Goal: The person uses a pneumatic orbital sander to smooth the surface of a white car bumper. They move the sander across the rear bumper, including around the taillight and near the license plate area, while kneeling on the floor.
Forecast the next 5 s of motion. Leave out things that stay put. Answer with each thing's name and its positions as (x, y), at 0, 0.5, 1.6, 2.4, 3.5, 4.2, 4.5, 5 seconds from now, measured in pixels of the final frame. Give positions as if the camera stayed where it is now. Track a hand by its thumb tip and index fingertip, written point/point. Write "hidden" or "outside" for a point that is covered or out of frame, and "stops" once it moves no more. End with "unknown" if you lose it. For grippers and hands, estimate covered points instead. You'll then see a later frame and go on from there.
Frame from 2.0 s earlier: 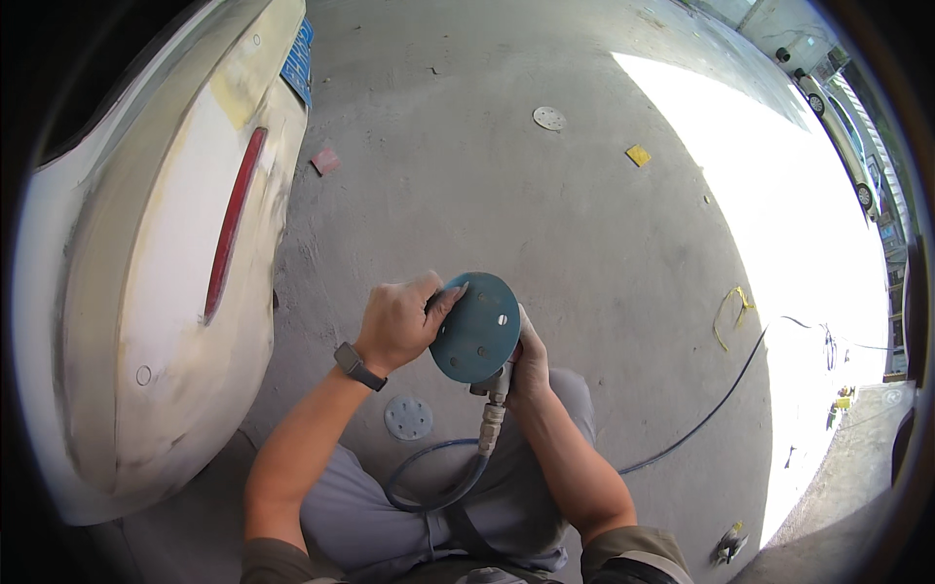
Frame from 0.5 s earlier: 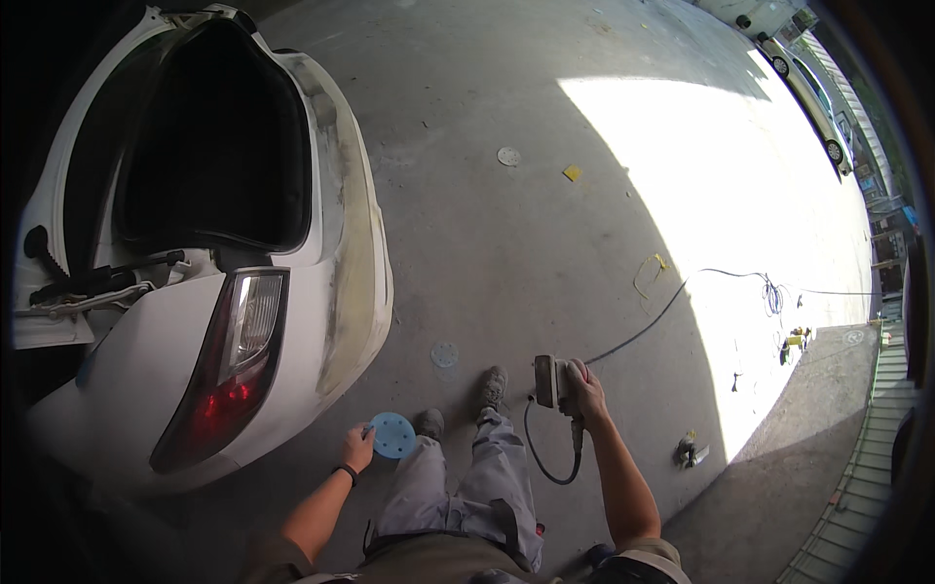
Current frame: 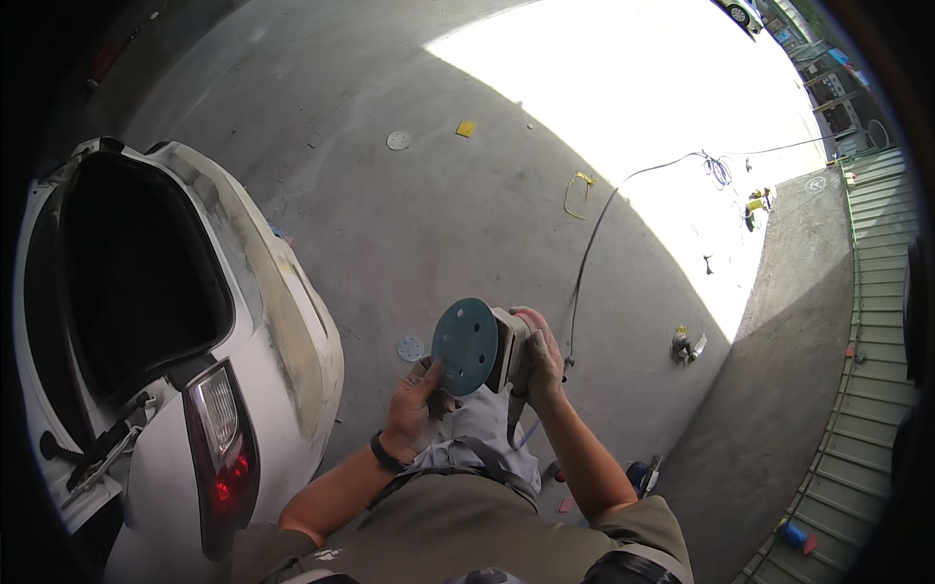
pneumatic sander with red top: (514, 347) (468, 195) (273, 15) (198, 59) (237, 180) stops
blue sanding disc: (465, 346) (434, 224) (258, 31) (196, 76) (227, 186) stops
left hand: (434, 364)/(448, 358) (411, 224)/(412, 214) (244, 45)/(247, 45) (196, 94)/(195, 92) (248, 180)/(249, 187) (246, 180)/(246, 186) (242, 178)/(240, 184) (248, 194)/(247, 198)
right hand: (532, 331)/(516, 310) (475, 173)/(466, 179) (275, 3)/(272, 20) (195, 51)/(200, 62) (244, 180)/(230, 169) stops

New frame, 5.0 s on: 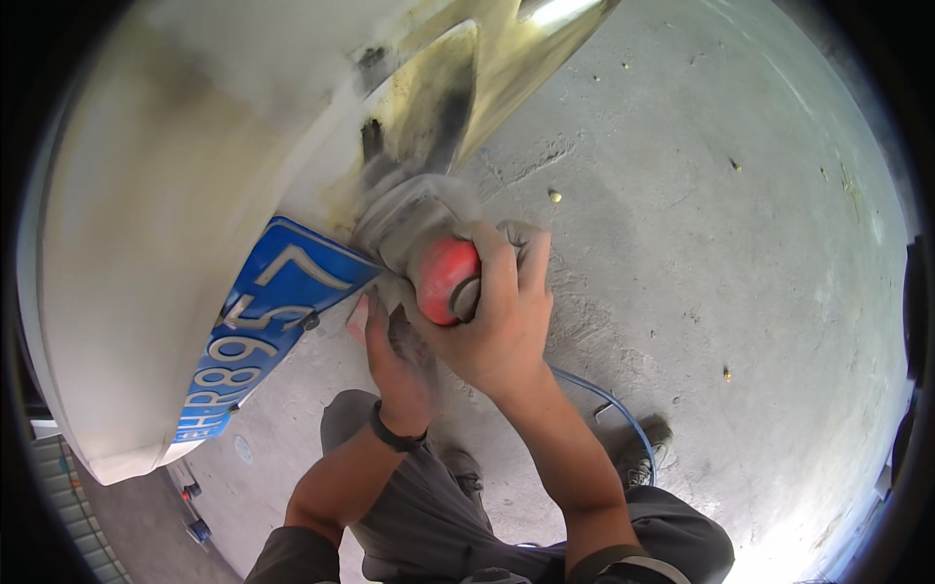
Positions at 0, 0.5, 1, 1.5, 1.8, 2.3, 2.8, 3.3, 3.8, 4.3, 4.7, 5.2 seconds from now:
pneumatic sander with red top: (432, 255) (469, 275) (442, 269) (469, 247) (465, 243) (473, 200) (496, 207) (495, 219) (532, 151) (534, 218) (504, 171) (502, 160)
blue sanding disc: (413, 209) (449, 242) (434, 215) (475, 192) (463, 179) (484, 125) (506, 145) (497, 161) (536, 71) (529, 145) (498, 97) (507, 86)
left hand: (367, 308)/(403, 275) (323, 324)/(359, 270) (347, 352)/(358, 295) (416, 285)/(479, 255) (407, 296)/(462, 253) (443, 295)/(472, 256) (466, 266)/(504, 224) (446, 283)/(515, 235) (477, 246)/(534, 198) (491, 290)/(544, 223) (471, 250)/(530, 193) (462, 247)/(516, 185)
right hand: (415, 300)/(464, 228) (454, 304)/(506, 251) (428, 295)/(445, 251) (455, 271)/(455, 236) (446, 277)/(440, 247) (466, 247)/(460, 177) (493, 231)/(454, 191) (480, 249)/(454, 216) (506, 212)/(491, 144) (520, 243)/(503, 186) (495, 213)/(467, 149) (492, 226)/(447, 150)

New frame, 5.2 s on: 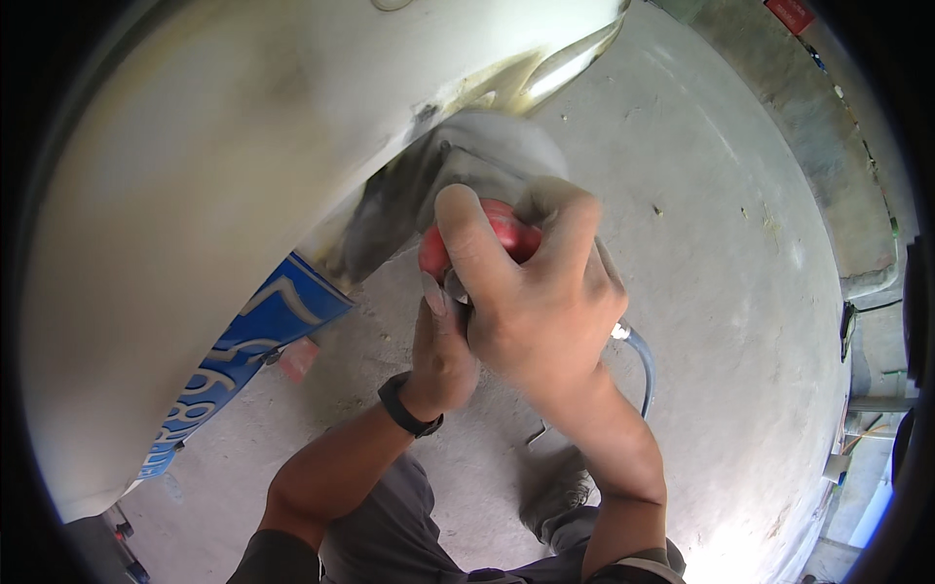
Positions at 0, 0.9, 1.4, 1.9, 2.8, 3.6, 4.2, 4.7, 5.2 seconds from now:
pneumatic sander with red top: (479, 212) (431, 273) (439, 283) (395, 289) (434, 260) (434, 252) (457, 238) (464, 246) (441, 287)
blue sanding disc: (494, 146) (429, 208) (438, 232) (392, 227) (435, 201) (444, 188) (471, 180) (476, 185) (449, 237)
left hand: (438, 288)/(478, 233) (387, 316)/(425, 287) (389, 324)/(433, 298) (370, 342)/(403, 300) (367, 328)/(420, 291) (383, 310)/(417, 263) (408, 300)/(446, 251) (412, 299)/(466, 261) (382, 334)/(437, 299)
right hand: (464, 271)/(447, 201) (427, 311)/(413, 292) (429, 318)/(411, 306) (406, 326)/(393, 317) (423, 314)/(403, 276) (443, 299)/(426, 242) (454, 272)/(438, 224) (460, 282)/(439, 240) (431, 326)/(420, 297)

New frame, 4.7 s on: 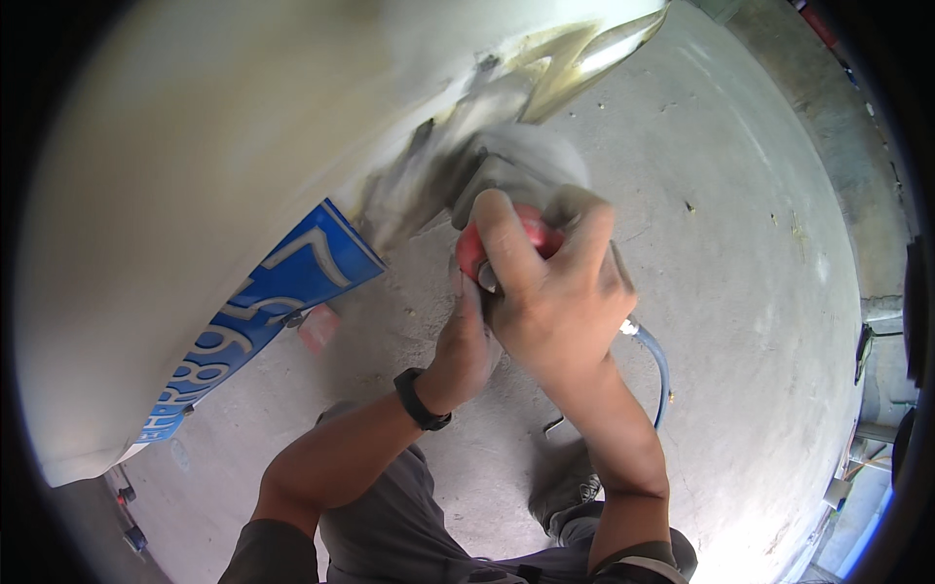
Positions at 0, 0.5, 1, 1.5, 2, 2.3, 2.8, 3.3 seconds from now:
pneumatic sander with red top: (505, 216) (478, 258) (542, 200) (517, 203) (504, 232) (508, 233) (542, 251) (562, 222)
blue sanding disc: (522, 155) (490, 207) (558, 134) (539, 144) (516, 176) (515, 176) (512, 222) (526, 184)
left hand: (448, 267)/(505, 234) (412, 302)/(472, 271) (456, 250)/(533, 220) (442, 261)/(502, 229) (439, 275)/(501, 237) (443, 272)/(508, 245) (499, 342)/(502, 299) (378, 307)/(414, 179)
right hand: (499, 252)/(483, 206) (466, 297)/(457, 265) (527, 242)/(520, 186) (494, 260)/(489, 203) (493, 270)/(482, 226) (496, 264)/(482, 229) (515, 266)/(570, 238) (552, 212)/(582, 208)

